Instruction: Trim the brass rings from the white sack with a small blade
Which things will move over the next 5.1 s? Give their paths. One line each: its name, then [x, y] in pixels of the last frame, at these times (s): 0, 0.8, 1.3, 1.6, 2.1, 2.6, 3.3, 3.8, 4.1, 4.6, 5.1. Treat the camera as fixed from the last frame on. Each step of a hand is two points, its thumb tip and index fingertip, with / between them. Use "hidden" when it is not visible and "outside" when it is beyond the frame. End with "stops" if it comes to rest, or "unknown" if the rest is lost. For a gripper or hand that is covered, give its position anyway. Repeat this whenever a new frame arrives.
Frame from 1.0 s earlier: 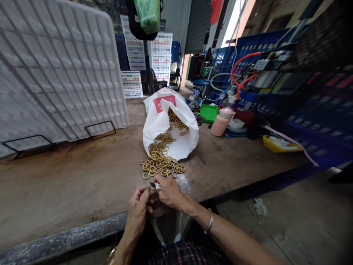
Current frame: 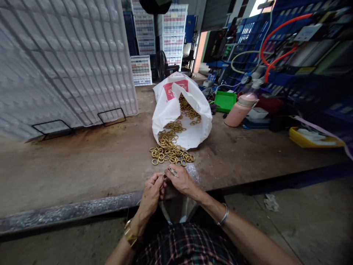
small blade with white handle: [172, 172] [167, 178] [168, 171] [162, 158] [159, 157] [163, 174] [168, 168] [166, 169] [166, 169] [163, 178] [161, 173]
bunch of brass rings: hidden hidden hidden [154, 195] [150, 191] hidden hidden hidden hidden hidden [146, 197]
brass ring: [165, 177] [162, 178] [166, 179] [157, 189] [152, 187] hidden hidden hidden hidden hidden hidden
brass ring: hidden hidden hidden hidden hidden [158, 174] [160, 174] [159, 175] [158, 176] [157, 177] [152, 180]
left hand: [164, 175]/[166, 178] [161, 176]/[163, 181] [164, 180]/[165, 186] [156, 178]/[158, 185] [152, 178]/[152, 180] [157, 173]/[158, 178] [159, 174]/[161, 178] [161, 175]/[161, 181] [158, 176]/[160, 181] [155, 177]/[156, 182] [151, 181]/[150, 187]
right hand: [166, 170]/[169, 176] [170, 180]/[166, 179] [171, 175]/[169, 172] [167, 161]/[165, 157] [163, 160]/[162, 155] [161, 174]/[159, 173] [161, 172]/[162, 177] [160, 171]/[162, 176] [159, 171]/[161, 178] [164, 180]/[160, 181] [167, 178]/[163, 175]

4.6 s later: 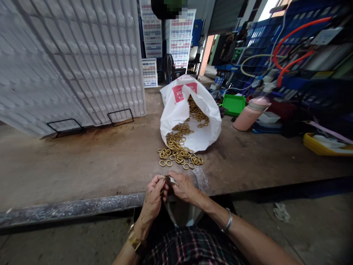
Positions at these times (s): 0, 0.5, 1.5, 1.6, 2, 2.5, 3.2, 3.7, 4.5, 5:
small blade with white handle: [172, 180] [169, 175] [171, 168] [173, 169] [176, 171] [175, 172] [170, 179] [170, 177] [171, 170] [178, 172]
bunch of brass rings: hidden [157, 197] [153, 192] [155, 193] hidden hidden hidden hidden [156, 192] hidden
brass ring: [162, 163] [162, 163] [167, 170] [166, 172] [166, 177] [168, 177] [166, 177] [165, 179] hidden hidden
brass ring: [169, 163] [169, 163] [169, 163] [169, 163] [169, 163] [169, 163] [169, 163] [169, 163] [170, 171] [170, 176]
left hand: [165, 178]/[165, 183] [162, 181]/[161, 188] [156, 176]/[155, 177] [159, 175]/[158, 174] [166, 176]/[165, 179] [169, 177]/[168, 183] [165, 176]/[165, 181] [166, 179]/[165, 185] [158, 177]/[158, 181] [167, 174]/[167, 173]
right hand: [172, 182]/[169, 182] [175, 179]/[171, 176] [169, 170]/[168, 172] [168, 170]/[170, 174] [169, 174]/[172, 179] [169, 175]/[171, 180] [174, 182]/[169, 180] [176, 181]/[172, 177] [177, 172]/[174, 168] [171, 173]/[174, 178]

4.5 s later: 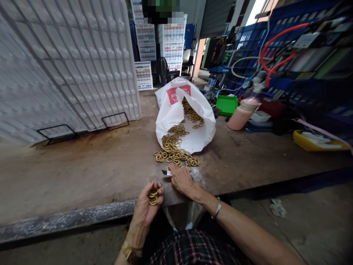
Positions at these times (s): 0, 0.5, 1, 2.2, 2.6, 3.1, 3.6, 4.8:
small blade with white handle: [168, 173] [175, 175] [174, 173] [174, 178] [170, 184] [171, 181] [184, 173] [181, 176]
bunch of brass rings: [153, 197] hidden hidden hidden hidden hidden [156, 201] [165, 188]
brass ring: [166, 175] [165, 180] [165, 181] [165, 184] [165, 185] [166, 188] hidden hidden
brass ring: [183, 171] [183, 171] [183, 171] [183, 171] [183, 171] [183, 171] hidden [176, 180]
left hand: [155, 182]/[155, 186] [164, 178]/[164, 177] [165, 180]/[165, 184] [165, 184]/[165, 189] [165, 184]/[165, 191] [165, 188]/[165, 194] [160, 185]/[160, 186] [176, 180]/[177, 182]
right hand: [174, 174]/[170, 171] [168, 177]/[171, 182] [166, 177]/[170, 185] [170, 179]/[170, 184] [173, 187]/[169, 187] [175, 186]/[172, 184] [187, 175]/[184, 171] [177, 177]/[177, 178]

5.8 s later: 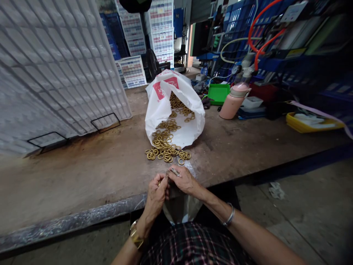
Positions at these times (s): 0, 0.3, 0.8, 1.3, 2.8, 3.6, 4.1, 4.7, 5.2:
small blade with white handle: [175, 172] [175, 170] [170, 179] [171, 173] [178, 165] [175, 168] [173, 170] [173, 169] [177, 168]
bunch of brass rings: hidden hidden hidden [159, 202] [158, 186] [156, 186] hidden hidden hidden
brass ring: [167, 175] [166, 177] [163, 178] [163, 183] hidden hidden hidden hidden hidden
brass ring: [181, 161] [181, 161] [181, 161] [181, 161] [169, 175] [166, 177] [165, 179] [165, 177] [167, 176]
left hand: [169, 175]/[169, 182] [167, 177]/[168, 182] [162, 176]/[162, 182] [162, 182]/[162, 189] [163, 181]/[167, 174] [166, 181]/[167, 182] [165, 179]/[167, 179] stops
right hand: [168, 172]/[170, 178] [168, 172]/[169, 178] [174, 181]/[168, 180] [177, 178]/[174, 174] [169, 172]/[172, 174] unknown

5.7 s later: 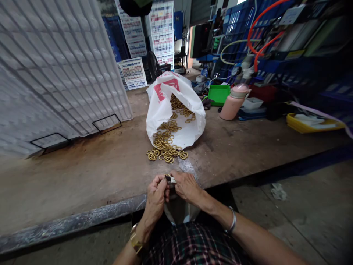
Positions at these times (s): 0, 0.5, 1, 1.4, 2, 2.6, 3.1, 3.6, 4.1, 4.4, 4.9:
small blade with white handle: [172, 180] [192, 164] [185, 165] [184, 168] [176, 171] [175, 176] [176, 171] [171, 182] [171, 183] [175, 175] [170, 185]
bunch of brass rings: hidden [157, 199] [158, 197] [158, 187] [159, 190] [157, 189] [156, 189] [155, 189] [156, 192] stops
brass ring: hidden [185, 167] [182, 166] [178, 175] [169, 182] [168, 182] [166, 181] [165, 183] [164, 184] stops
left hand: [167, 177]/[168, 183] [160, 178]/[161, 184] [164, 185]/[164, 182] [167, 181]/[168, 179] [168, 183]/[169, 180] [167, 181]/[169, 185] [165, 181]/[167, 186] [163, 180]/[165, 188] [164, 184]/[166, 192] [164, 188]/[166, 196] [163, 186]/[164, 195]
right hand: [178, 183]/[172, 178] [190, 165]/[187, 163] [185, 168]/[184, 163] [180, 172]/[179, 174] [171, 178]/[170, 181] [169, 175]/[174, 183] [169, 174]/[171, 181] [176, 187]/[169, 183] [176, 188]/[170, 184] [178, 181]/[174, 179] [176, 189]/[168, 184]

